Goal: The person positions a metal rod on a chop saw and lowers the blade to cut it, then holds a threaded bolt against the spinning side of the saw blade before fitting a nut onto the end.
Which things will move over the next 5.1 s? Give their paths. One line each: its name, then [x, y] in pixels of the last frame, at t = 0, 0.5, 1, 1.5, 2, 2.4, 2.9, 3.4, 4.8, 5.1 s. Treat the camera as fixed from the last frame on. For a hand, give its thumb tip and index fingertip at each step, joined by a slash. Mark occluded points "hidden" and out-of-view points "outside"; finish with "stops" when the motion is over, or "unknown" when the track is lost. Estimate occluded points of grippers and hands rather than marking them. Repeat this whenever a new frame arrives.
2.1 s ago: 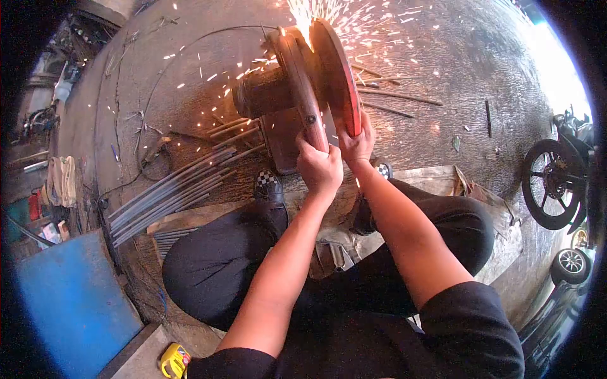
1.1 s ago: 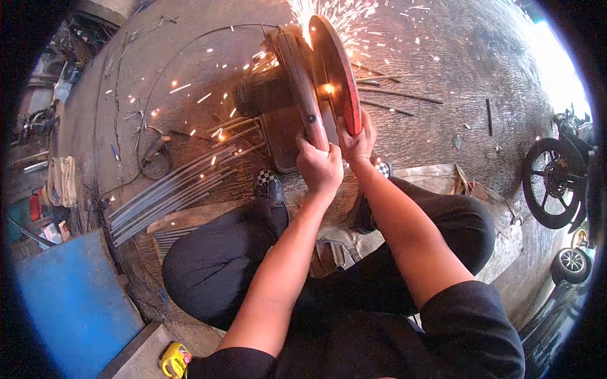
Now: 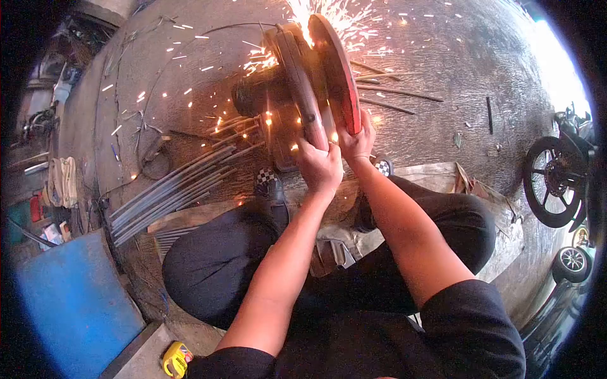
red chop saw: [322, 77] [323, 76] [323, 77] [322, 77] [322, 79] [323, 69] [339, 50] [373, 34] [364, 70] [364, 70]
silver threaded rod: [371, 77] [371, 77] [371, 77] [371, 77] [371, 77] [371, 77] [371, 77] [399, 74] [530, 63] hidden
left hand: [328, 143]/[305, 132] [327, 142]/[306, 131] [328, 144]/[308, 132] [328, 145]/[306, 133] [328, 146]/[306, 132] [331, 132]/[307, 114] [331, 91]/[312, 76] [336, 74]/[324, 47] outside/[380, 3] [462, 39]/[458, 58]
right hand: [341, 119]/[354, 105] [341, 120]/[351, 106] [342, 122]/[352, 108] [341, 121]/[351, 108] [341, 123]/[350, 109] [347, 105]/[352, 103] [389, 73]/[388, 72] [385, 90]/[377, 82] [493, 121]/[470, 105] [452, 75]/[456, 38]

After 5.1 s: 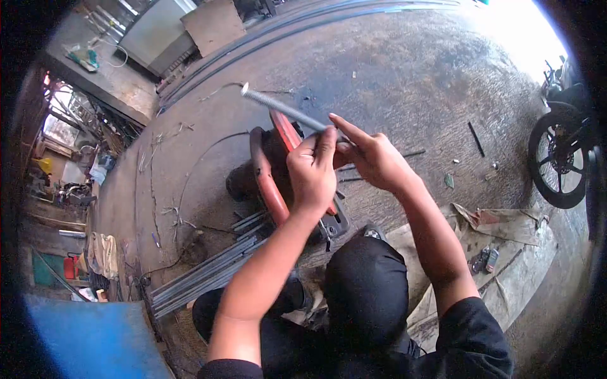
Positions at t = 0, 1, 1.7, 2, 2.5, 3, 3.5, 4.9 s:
red chop saw: [289, 171] [295, 147] stops
silver threaded rod: [327, 131] [365, 192] [359, 187] [359, 188] [361, 185] [354, 195] [351, 197] [352, 200]
left hand: [325, 132]/[338, 142] [258, 149]/[250, 142] [258, 146]/[249, 144] [260, 145]/[250, 142] [255, 148]/[248, 145] [259, 145]/[251, 143] stops
right hand: [346, 154]/[341, 122] [352, 186]/[354, 194] [343, 184]/[344, 186] [343, 184]/[344, 187] [346, 181]/[347, 187] [340, 187]/[334, 195] [336, 189]/[334, 194] [338, 196]/[337, 194]

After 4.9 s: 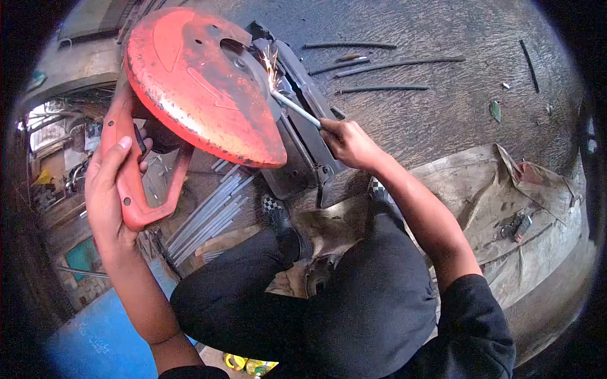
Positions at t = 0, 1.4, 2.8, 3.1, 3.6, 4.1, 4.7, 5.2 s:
right hand: [324, 135]/[324, 130] [317, 133]/[308, 134] [323, 130]/[318, 138] [322, 133]/[323, 134] [324, 137]/[318, 120] [324, 129]/[317, 132] [321, 135]/[318, 129] [322, 136]/[315, 119]

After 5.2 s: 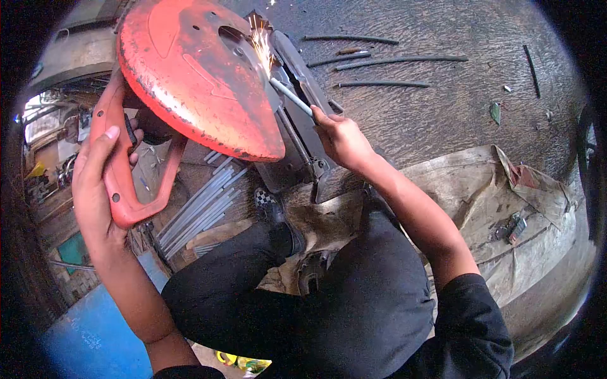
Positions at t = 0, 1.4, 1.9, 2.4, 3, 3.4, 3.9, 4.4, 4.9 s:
silver threaded rod: [341, 138] [361, 51] [361, 52] [358, 50] [361, 61] [352, 48] [355, 47] [364, 54] [353, 38]
right hand: [320, 129]/[314, 112] [326, 66]/[329, 58] [330, 65]/[332, 59] [324, 65]/[326, 58] [331, 75]/[333, 66] [321, 61]/[324, 55] [323, 62]/[327, 56] [332, 70]/[335, 63] [318, 56]/[320, 49]

